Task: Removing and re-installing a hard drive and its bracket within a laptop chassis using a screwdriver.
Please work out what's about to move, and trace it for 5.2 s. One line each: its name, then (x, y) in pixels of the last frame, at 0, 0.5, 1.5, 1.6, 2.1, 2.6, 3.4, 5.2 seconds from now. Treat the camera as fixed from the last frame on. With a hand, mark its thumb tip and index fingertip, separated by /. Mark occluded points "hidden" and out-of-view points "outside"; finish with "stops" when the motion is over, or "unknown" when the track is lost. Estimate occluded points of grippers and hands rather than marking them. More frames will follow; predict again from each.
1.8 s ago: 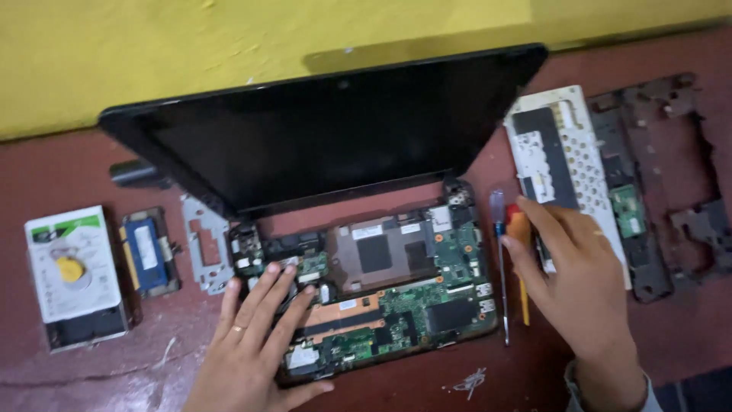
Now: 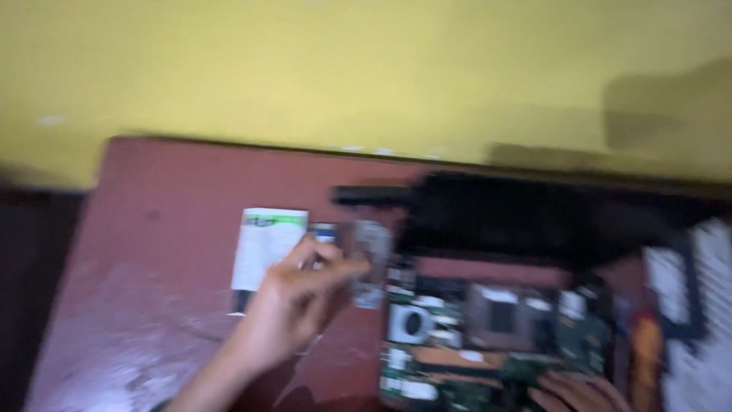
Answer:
yellow coin-cell battery: hidden (587, 385) (577, 336) (577, 335) (575, 335) (579, 331) (581, 328) (548, 336)
left hand: (330, 285)/(368, 267) (599, 408)/(612, 343) (565, 348)/(569, 340) (566, 348)/(569, 341) (562, 347)/(570, 340) (561, 348)/(572, 343) (570, 353)/(572, 343) (239, 288)/(233, 216)
right hand: (525, 404)/(528, 395) (594, 403)/(590, 386) (586, 358)/(616, 346) (586, 357)/(617, 346) (582, 358)/(614, 350) (580, 381)/(589, 366) (590, 366)/(585, 349) unknown

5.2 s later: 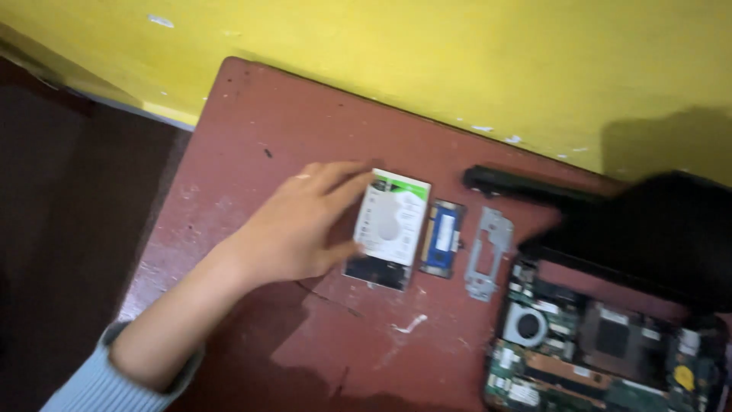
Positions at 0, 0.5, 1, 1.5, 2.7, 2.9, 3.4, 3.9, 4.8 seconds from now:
white and green hard drive with bracket: (389, 227) (388, 232) (382, 280) (394, 318) (408, 304) (411, 303) (409, 300) (412, 295) (548, 374)
left hand: (363, 252)/(377, 175) (349, 302)/(404, 191) (348, 341)/(393, 243) (375, 312)/(366, 250) (389, 311)/(381, 284) (381, 303)/(386, 287) (380, 300)/(388, 288) (381, 296)/(387, 282) (568, 388)/(569, 356)

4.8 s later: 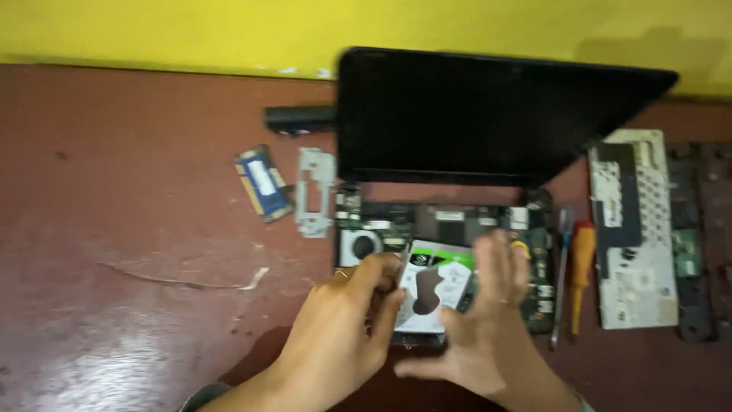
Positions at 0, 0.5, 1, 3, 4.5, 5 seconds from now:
white and green hard drive with bracket: (432, 291) (513, 324) (464, 279) (437, 271) stops
orange screwdriver: (581, 272) (581, 272) (581, 272) hidden (601, 268) (646, 318)
small screw: hidden hidden hidden hidden (457, 295) (495, 300)
left hand: (398, 297)/(398, 267) (476, 316)/(453, 224) (420, 300)/(431, 287) (209, 330)/(211, 323) (456, 299)/(452, 296) (483, 297)/(476, 296)
right hand: (397, 379)/(441, 310) (542, 400)/(499, 298) (512, 301)/(506, 281) (597, 298)/(607, 288) (588, 263)/(621, 216) (629, 330)/(682, 313)

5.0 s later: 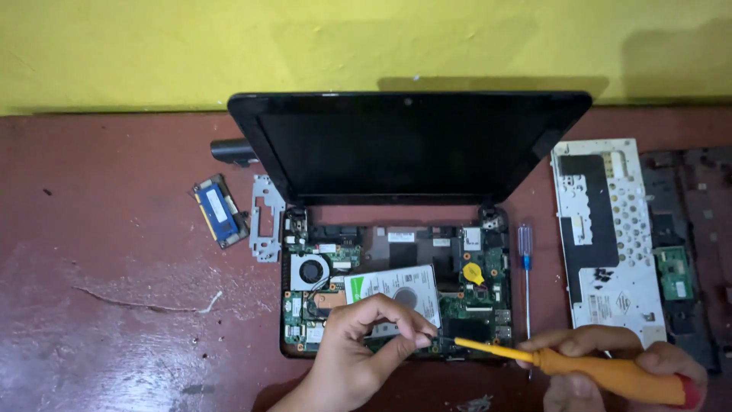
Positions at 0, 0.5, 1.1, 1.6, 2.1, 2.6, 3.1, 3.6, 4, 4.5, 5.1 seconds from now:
white and green hard drive with bracket: (392, 298) (392, 298) (392, 298) (398, 309) (385, 303) (367, 301) (424, 339) (423, 340) (415, 347) (407, 347) (386, 335)
orange screwdriver: (578, 368) (570, 367) (559, 367) (596, 353) (621, 330) (609, 339) (628, 383) (613, 389) (600, 380) (596, 389) (565, 362)
small screw: (433, 338) (428, 338) (431, 320) (463, 304) (501, 289) (493, 298) (480, 312) (462, 333) (459, 326) (451, 337) (431, 316)
left hand: (422, 335)/(412, 333) (425, 338)/(413, 338) (431, 339)/(423, 308) (408, 358)/(391, 274) (421, 341)/(370, 275) (355, 308)/(364, 257) (411, 331)/(423, 296) (415, 337)/(421, 305) (415, 348)/(419, 313) (401, 323)/(415, 318) (389, 313)/(395, 301)
right hand: (587, 375)/(641, 359) (613, 363)/(582, 360) (619, 367)/(550, 345) (608, 357)/(657, 367) (645, 329)/(620, 313) (627, 334)/(638, 336) (685, 379)/(667, 363) (625, 383)/(662, 369) (615, 387)/(670, 375) (658, 376)/(566, 354) (638, 368)/(579, 335)

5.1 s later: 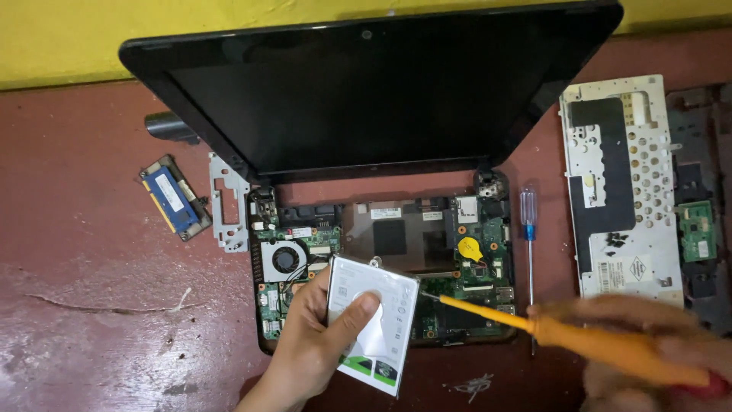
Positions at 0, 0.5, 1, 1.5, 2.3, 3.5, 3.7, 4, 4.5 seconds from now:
white and green hard drive with bracket: (369, 325) (361, 323) (339, 318) (342, 315) (343, 318) (340, 346) (334, 345) (339, 340) (340, 337)
orange screwdriver: (572, 338) (556, 314) (524, 314) (521, 308) (518, 309) (533, 321) (531, 311) (521, 308) (518, 316)
small screw: (422, 294) (413, 287) (392, 279) (392, 276) (395, 276) hidden hidden hidden hidden
left hand: (372, 299)/(379, 284) (364, 296)/(370, 290) (345, 296)/(351, 289) (345, 288)/(350, 276) (346, 290)/(352, 281) (342, 318)/(351, 299) (339, 320)/(347, 300) (342, 313)/(351, 297) (346, 310)/(354, 295)
right hand: (657, 346)/(589, 309) (631, 321)/(599, 270) (632, 341)/(625, 314) (570, 331)/(619, 306) (586, 332)/(585, 297) (590, 384)/(607, 314) (578, 336)/(603, 326) (575, 355)/(580, 293) (541, 338)/(546, 310)

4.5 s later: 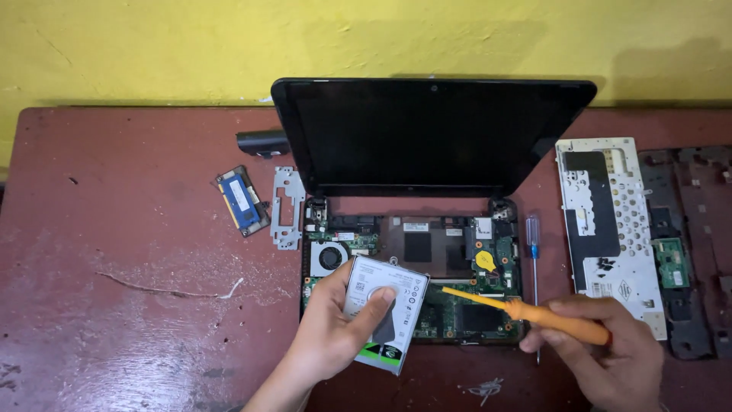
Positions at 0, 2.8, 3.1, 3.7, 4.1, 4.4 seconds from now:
white and green hard drive with bracket: (383, 315) (341, 294) (341, 294) (341, 294) (367, 290) (383, 302)
orange screwdriver: (528, 312) hidden outside (469, 410) (545, 393) (562, 387)
small screw: hidden (364, 397) (373, 396) (374, 349) (445, 328) (431, 320)
left hand: (390, 292)/(394, 284) (365, 389)/(362, 383) (374, 392)/(371, 385) (373, 370)/(360, 348) (369, 306)/(330, 276) (381, 315)/(349, 303)

